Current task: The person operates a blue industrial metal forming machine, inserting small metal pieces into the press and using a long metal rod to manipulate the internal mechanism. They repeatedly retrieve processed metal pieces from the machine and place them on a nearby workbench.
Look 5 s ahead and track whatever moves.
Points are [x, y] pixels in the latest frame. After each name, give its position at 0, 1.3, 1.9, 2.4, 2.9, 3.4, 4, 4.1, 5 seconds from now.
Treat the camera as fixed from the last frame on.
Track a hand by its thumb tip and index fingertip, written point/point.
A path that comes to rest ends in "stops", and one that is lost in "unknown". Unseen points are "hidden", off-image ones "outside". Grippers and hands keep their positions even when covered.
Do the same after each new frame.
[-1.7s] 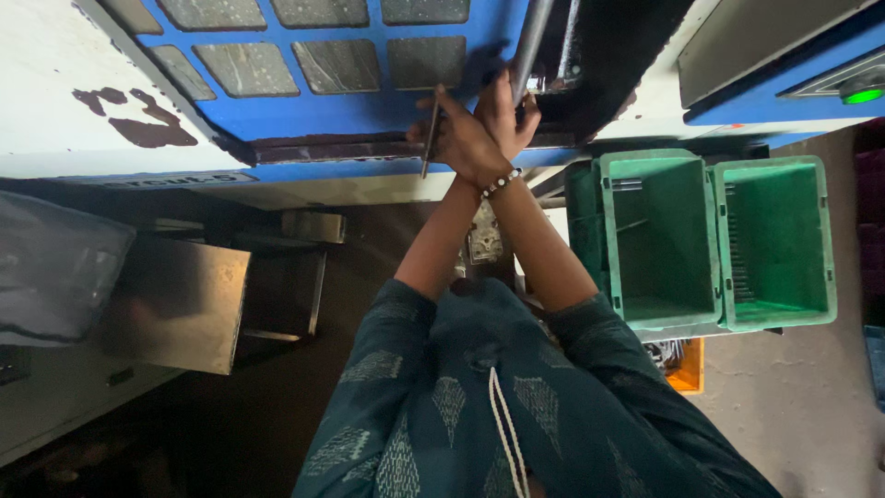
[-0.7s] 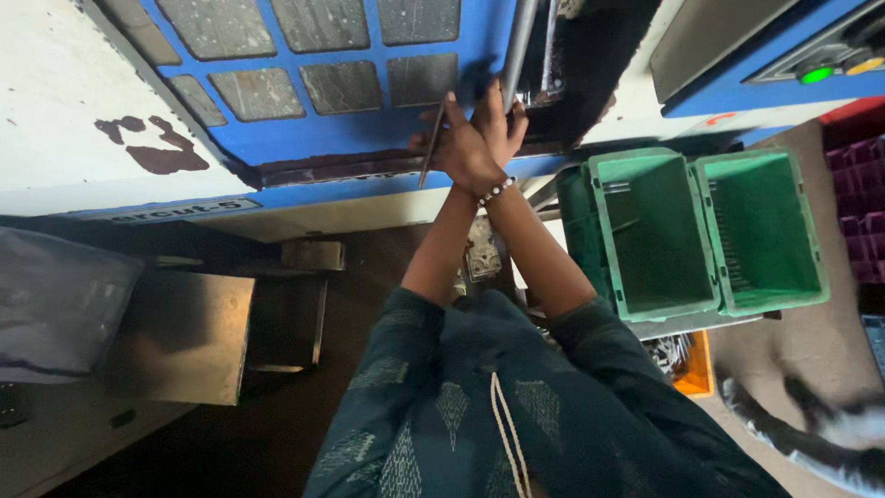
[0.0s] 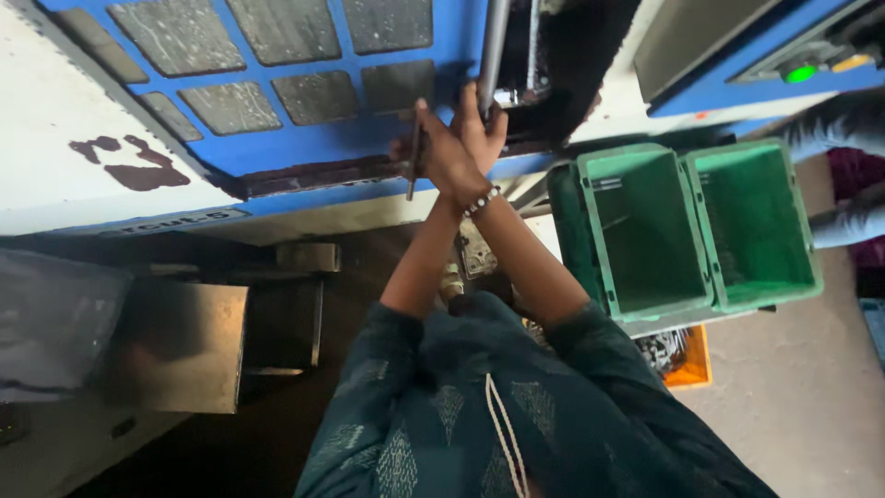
blue sliding door with grey panes: [311, 86] [198, 69] [188, 81] [180, 78] [183, 89] [189, 96] [184, 92] [184, 88] [229, 53]
slim steel rod 1: [415, 155] [377, 171] [331, 62] [312, 59] [338, 69] [331, 65] [313, 10] [311, 5] hidden
slim steel rod 2: hidden hidden hidden [297, 14] [329, 16] [331, 21] [341, 97] [347, 97] hidden
left hand: [501, 109]/[473, 81] [305, 114]/[284, 106] [284, 121]/[260, 120] [246, 124]/[232, 120] [239, 123]/[228, 119] [243, 128]/[228, 122] [244, 132]/[232, 125] [244, 131]/[231, 123] [371, 121]/[359, 107]
right hand: [421, 105]/[401, 119] [351, 111]/[345, 140] outside/[320, 26] outside/[312, 5] outside/[345, 13] outside/[340, 18] [313, 28]/[333, 6] [314, 31]/[330, 2] [577, 139]/[588, 109]

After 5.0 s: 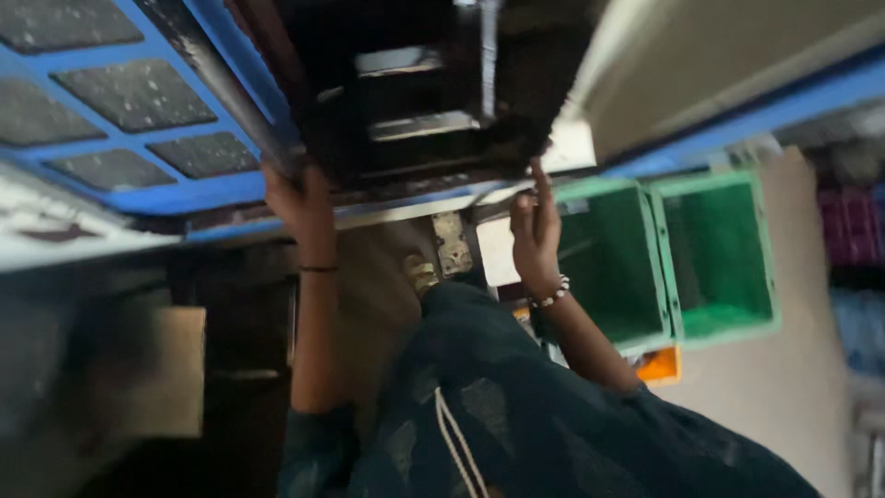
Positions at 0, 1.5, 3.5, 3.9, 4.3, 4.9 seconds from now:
blue sliding door with grey panes: [138, 104] [171, 257] stops
left hand: [308, 169]/[294, 154] outside outside outside outside outside
right hand: [523, 199]/[536, 163] outside outside outside outside outside

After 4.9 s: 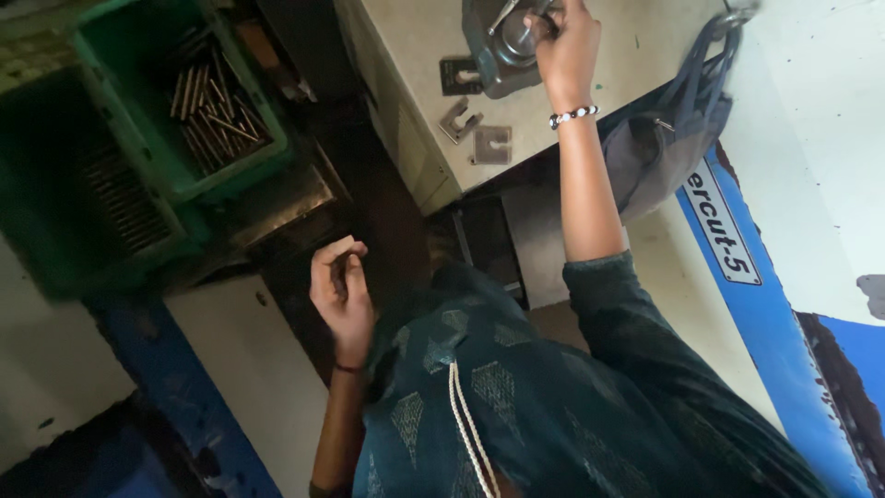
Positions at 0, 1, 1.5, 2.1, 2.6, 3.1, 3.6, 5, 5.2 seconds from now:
blue sliding door with yellow-lit panes: [83, 463] [83, 463] [83, 463] outside outside outside outside outside outside
slim steel rod 2: [539, 11] [375, 186] outside [45, 468] [45, 488] outside outside outside outside
slim steel rod 3: hidden hidden hidden hidden hidden [181, 84] [152, 476] outside outside
left hand: [351, 259]/[348, 242] [352, 283]/[315, 244] outside/[86, 482] [53, 445]/[35, 435] [55, 469]/[37, 461] outside outside outside outside
right hand: [529, 18]/[545, 6] [388, 234]/[391, 220] [242, 154]/[233, 144] [207, 107]/[205, 101] [226, 129]/[217, 119] [174, 93]/[147, 65] [130, 479]/[106, 478] outside outside

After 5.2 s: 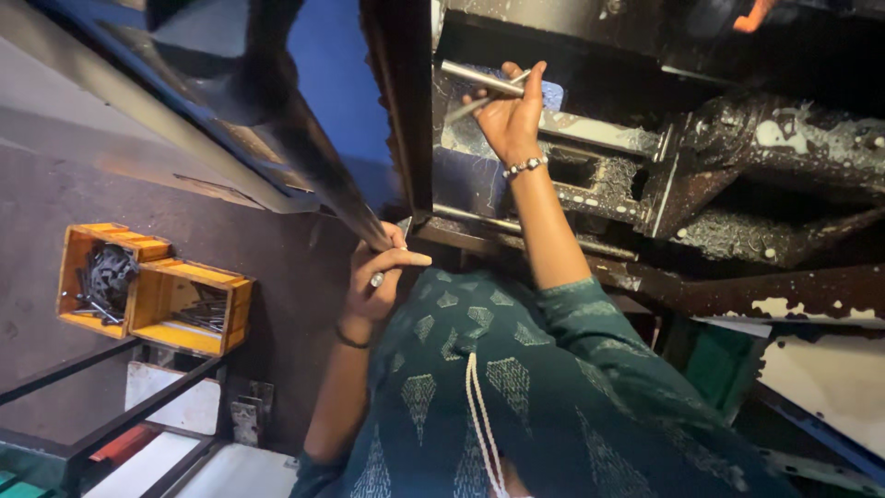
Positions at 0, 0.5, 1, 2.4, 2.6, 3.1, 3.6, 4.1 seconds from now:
blue sliding door with yellow-lit panes: [297, 111] [292, 118] [299, 111] [314, 226] [329, 207] [381, 202] [506, 305] [577, 374]
slim steel rod 2: [389, 257] [389, 257] [392, 257] [378, 238] [370, 211] [503, 258] [630, 303] hidden
slim steel rod 4: [484, 100] [457, 123] hidden [688, 420] [748, 456] [828, 482] [720, 479] outside
left hand: [403, 268]/[423, 259] [400, 272]/[421, 261] [405, 268]/[426, 259] [401, 243]/[424, 239] [400, 215]/[417, 216] [474, 198]/[482, 187] [649, 309]/[678, 290] [612, 424]/[622, 404]
right hand: [546, 61]/[506, 69] [493, 35]/[471, 64] [433, 100]/[473, 60] [717, 412]/[695, 388] [745, 463]/[752, 431] [818, 486]/[884, 483] [723, 484]/[714, 471] outside

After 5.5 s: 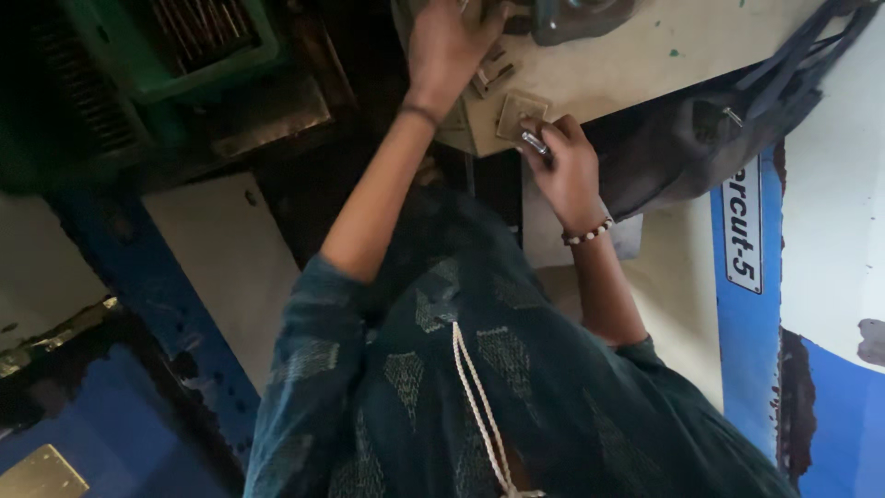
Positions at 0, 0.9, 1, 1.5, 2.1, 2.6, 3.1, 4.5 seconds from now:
slim steel rod 2: hidden [405, 164] [414, 165] [412, 184] [439, 167] [505, 111] [512, 81] [456, 404]
slim steel rod 4: [535, 144] [513, 159] [505, 161] [494, 188] [510, 120] [573, 103] [621, 46] [519, 359]
square slotted metal gauge: [523, 116] [461, 138] [471, 143] [474, 174] [497, 138] [558, 94] hidden hidden
left hand: [502, 19]/outside [448, 135]/[411, 85] [455, 138]/[417, 82] [463, 162]/[445, 93] [486, 128]/[452, 72] [549, 87]/[525, 5] [534, 69]/outside [441, 286]/[496, 278]
right hand: [522, 148]/[530, 121] [515, 160]/[501, 152] [509, 160]/[498, 162] [494, 193]/[492, 190] [515, 133]/[495, 128] [552, 109]/[561, 131] [599, 50]/[606, 49] [527, 355]/[530, 320]

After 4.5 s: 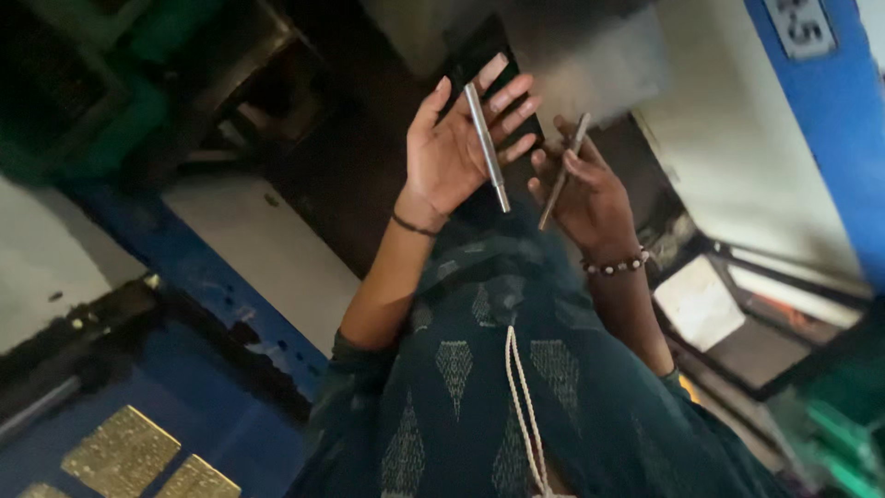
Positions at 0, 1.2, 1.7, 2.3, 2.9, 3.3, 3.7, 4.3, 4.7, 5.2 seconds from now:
slim steel rod 2: [487, 147] outside outside outside outside stops
slim steel rod 4: [564, 170] [865, 348] [883, 424] [868, 368] [842, 362] outside outside outside outside outside
left hand: [439, 84]/[500, 61] [881, 329]/[871, 310] [819, 274]/[808, 267] [867, 264]/[870, 263] [864, 296]/[864, 290] outside outside outside outside outside
right hand: [570, 156]/[561, 124] [879, 347]/[872, 338] outside [870, 356]/[856, 358] [854, 359]/[845, 355] outside outside outside outside outside

